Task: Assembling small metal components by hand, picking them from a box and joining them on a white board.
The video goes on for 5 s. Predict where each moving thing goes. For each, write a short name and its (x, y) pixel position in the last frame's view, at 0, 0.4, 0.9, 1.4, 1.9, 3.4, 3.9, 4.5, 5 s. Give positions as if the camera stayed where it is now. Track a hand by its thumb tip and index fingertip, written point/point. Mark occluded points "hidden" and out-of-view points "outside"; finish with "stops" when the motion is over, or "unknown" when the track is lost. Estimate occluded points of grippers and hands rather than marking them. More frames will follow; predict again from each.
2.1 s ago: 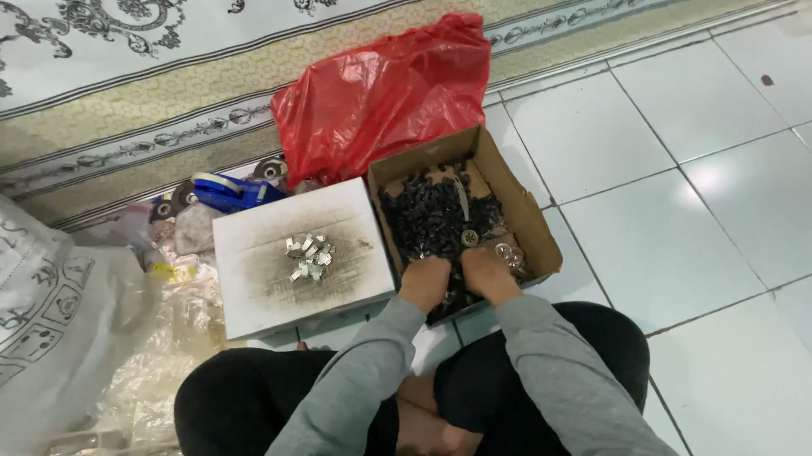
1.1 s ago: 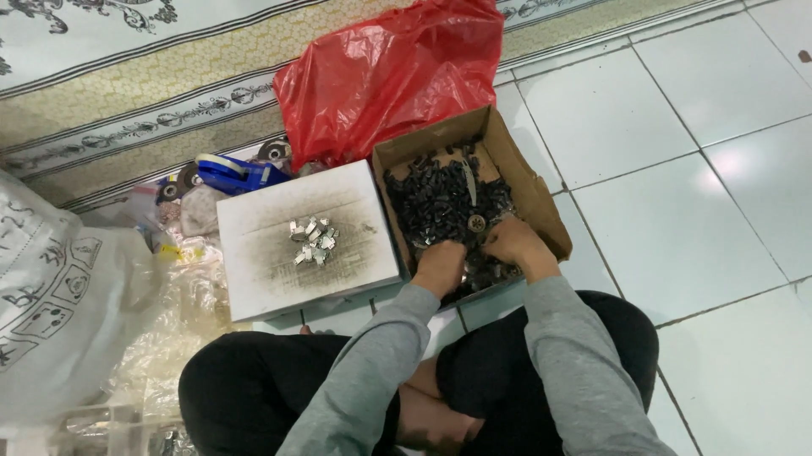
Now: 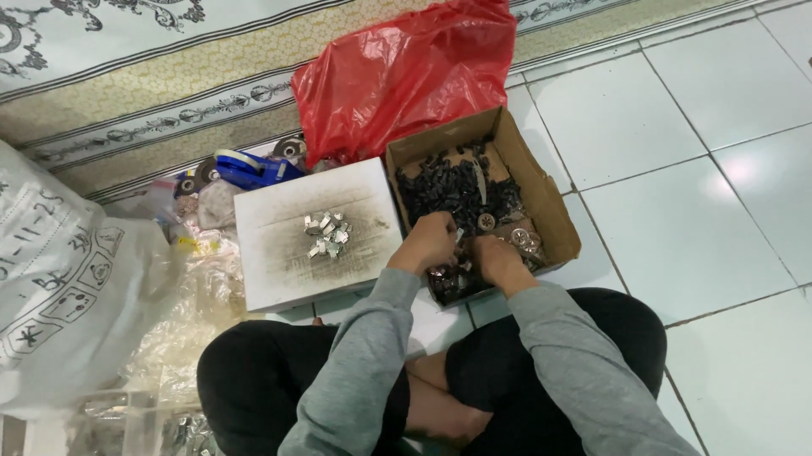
handful of small silver metal clips: (457, 236) (451, 244) (468, 239) (462, 232) (350, 222) hidden hidden hidden hidden
left hand: (455, 241)/(457, 239) (450, 250)/(456, 248) (472, 251)/(476, 246) (475, 242)/(471, 235) (344, 227)/(345, 216) (405, 272)/(418, 262) (408, 254)/(417, 248) stops
right hand: (484, 257)/(481, 263) (479, 254)/(479, 246) (473, 234)/(475, 229) (472, 229)/(472, 225) (357, 229)/(353, 212) (529, 248)/(532, 236) (456, 253)/(455, 241) (456, 251)/(450, 244) (451, 255)/(447, 253)

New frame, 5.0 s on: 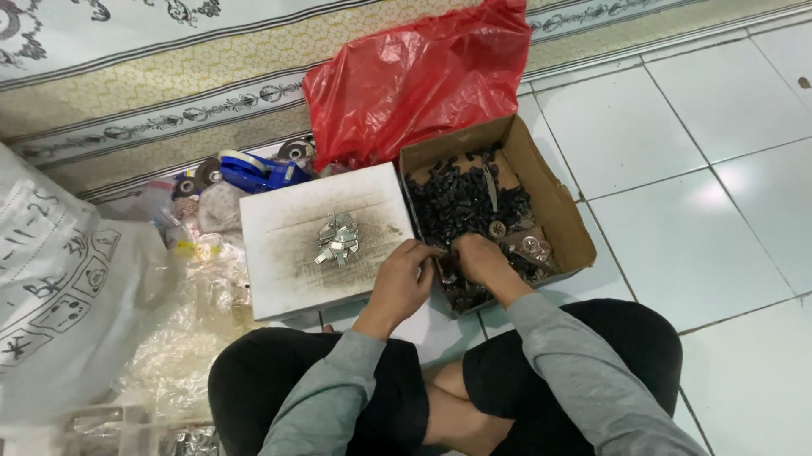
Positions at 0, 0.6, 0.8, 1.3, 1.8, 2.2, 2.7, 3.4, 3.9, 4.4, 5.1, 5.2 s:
handful of small silver metal clips: hidden (490, 233) hidden hidden hidden hidden hidden hidden hidden (479, 245) (376, 230) (355, 231)
left hand: (428, 259)/(440, 253) (483, 229)/(488, 233) (474, 267)/(471, 273) (465, 263)/(463, 273) (468, 266)/(465, 280) (464, 264)/(463, 279) (480, 260)/(472, 264) (481, 258)/(470, 261) (468, 267)/(464, 274) (470, 238)/(474, 246) (379, 237)/(372, 229) (353, 239)/(350, 233)
right hand: (461, 261)/(456, 259) (504, 244)/(498, 236) (503, 262)/(503, 266) (502, 273)/(491, 264) (501, 266)/(499, 261) (500, 265)/(498, 257) (498, 263)/(495, 267) (504, 259)/(497, 251) (501, 256)/(494, 248) (488, 241)/(483, 236) (378, 235)/(373, 222) (368, 230)/(360, 218)

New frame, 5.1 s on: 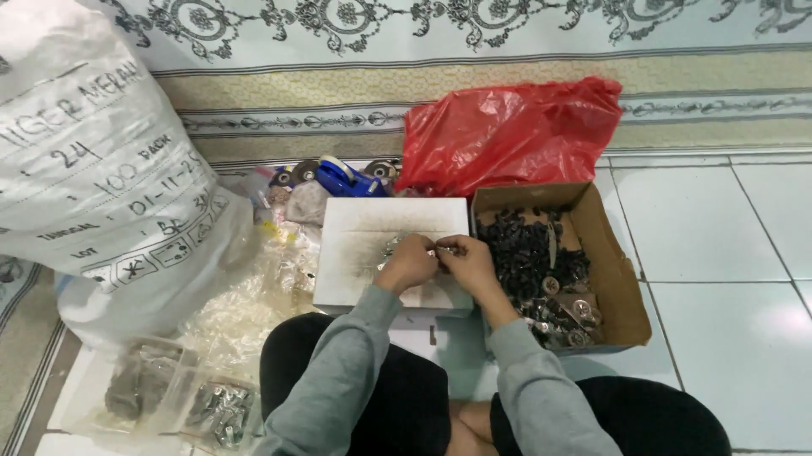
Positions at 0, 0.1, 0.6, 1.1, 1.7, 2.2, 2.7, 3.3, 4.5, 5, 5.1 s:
small clear plastic bag: hidden hidden hidden hidden hidden hidden hidden hidden hidden (300, 229) (324, 231)
pile of small silver metal clips: (390, 251) (392, 251) (406, 252) (402, 251) (380, 270) stops
handful of small silver metal clips: (438, 251) (419, 246) hidden hidden hidden hidden hidden hidden hidden hidden hidden
left hand: (440, 256)/(434, 249) (418, 252)/(414, 247) (379, 238)/(391, 223) (379, 253)/(379, 235) (417, 338)/(416, 324) (352, 314)/(356, 288) (301, 248)/(306, 241) (319, 237)/(324, 242) (303, 247)/(303, 240) (297, 225)/(283, 213) (322, 228)/(319, 221)
right hand: (439, 256)/(437, 244) (430, 249)/(425, 237) (433, 251)/(424, 237) (428, 270)/(425, 246) (425, 360)/(426, 357) (416, 383)/(438, 396) (450, 446)/(463, 451) (455, 434)/(469, 446) (429, 441)/(438, 441) (407, 364)/(407, 367) (397, 322)/(395, 322)

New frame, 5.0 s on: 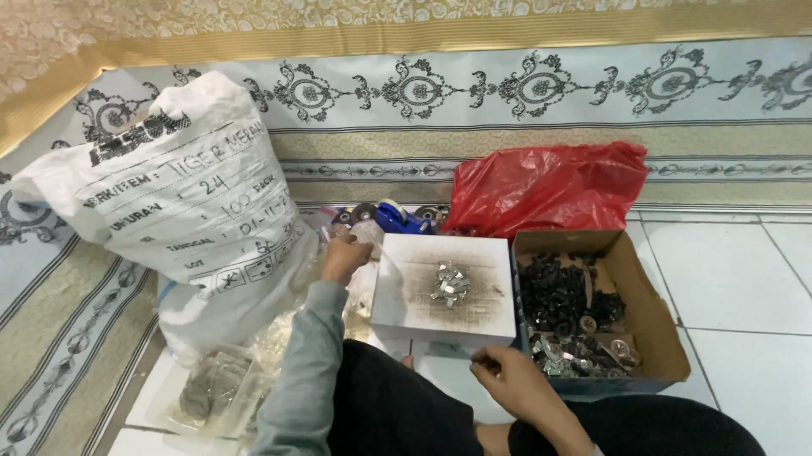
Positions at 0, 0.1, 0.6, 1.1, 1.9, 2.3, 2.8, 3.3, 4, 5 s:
small clear plastic bag: (372, 252) (397, 252) (448, 256) (439, 259) (433, 250) (442, 258) (423, 250) (431, 259) (441, 260) (441, 260)
left hand: (371, 247)/(357, 238) (397, 248)/(392, 244) (454, 259)/(451, 260) (434, 250)/(431, 255) (439, 254)/(439, 235) (452, 269)/(449, 236) (438, 259)/(430, 236) (439, 265)/(432, 246) (443, 270)/(438, 248) (446, 271)/(442, 249)
right hand: (471, 364)/(469, 369) (465, 324)/(462, 326) (453, 252)/(449, 253) (448, 253)/(443, 254) (451, 249)/(450, 244) (453, 246)/(456, 241) (451, 287)/(460, 254) (462, 289)/(455, 279) (450, 251)/(449, 239) (452, 248)/(446, 241)

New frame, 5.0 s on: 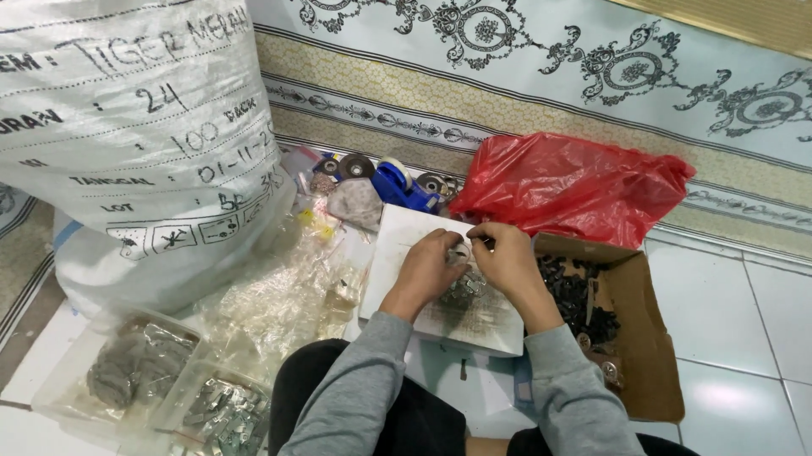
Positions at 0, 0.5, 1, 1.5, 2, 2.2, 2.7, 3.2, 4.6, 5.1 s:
right hand: (474, 243)/(467, 232) (460, 295)/(454, 272) (476, 266)/(472, 255) (465, 247)/(464, 235) (465, 251)/(459, 237) (476, 248)/(472, 235) (433, 381)/(415, 362) (423, 385)/(413, 378) (488, 256)/(483, 249) (472, 258)/(463, 255)

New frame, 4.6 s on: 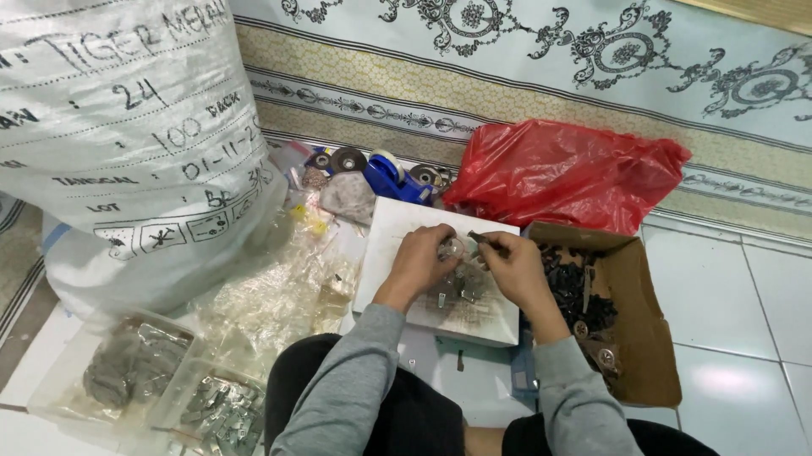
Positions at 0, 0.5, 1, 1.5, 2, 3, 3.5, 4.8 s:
small clear plastic bag: (455, 248) (452, 248) (439, 238) (426, 231) (434, 241) (436, 238) (438, 246) (443, 253)
left hand: (455, 261)/(454, 235) (457, 259)/(456, 236) (446, 250)/(442, 225) (435, 243)/(428, 220) (441, 254)/(434, 231) (443, 255)/(437, 230) (445, 261)/(440, 237) (444, 280)/(434, 229)
right hand: (482, 246)/(477, 238) (466, 249)/(457, 246) (469, 265)/(474, 246) (449, 269)/(443, 261) (464, 263)/(462, 254) (453, 293)/(481, 256) (461, 290)/(462, 276) (461, 242)/(460, 235)

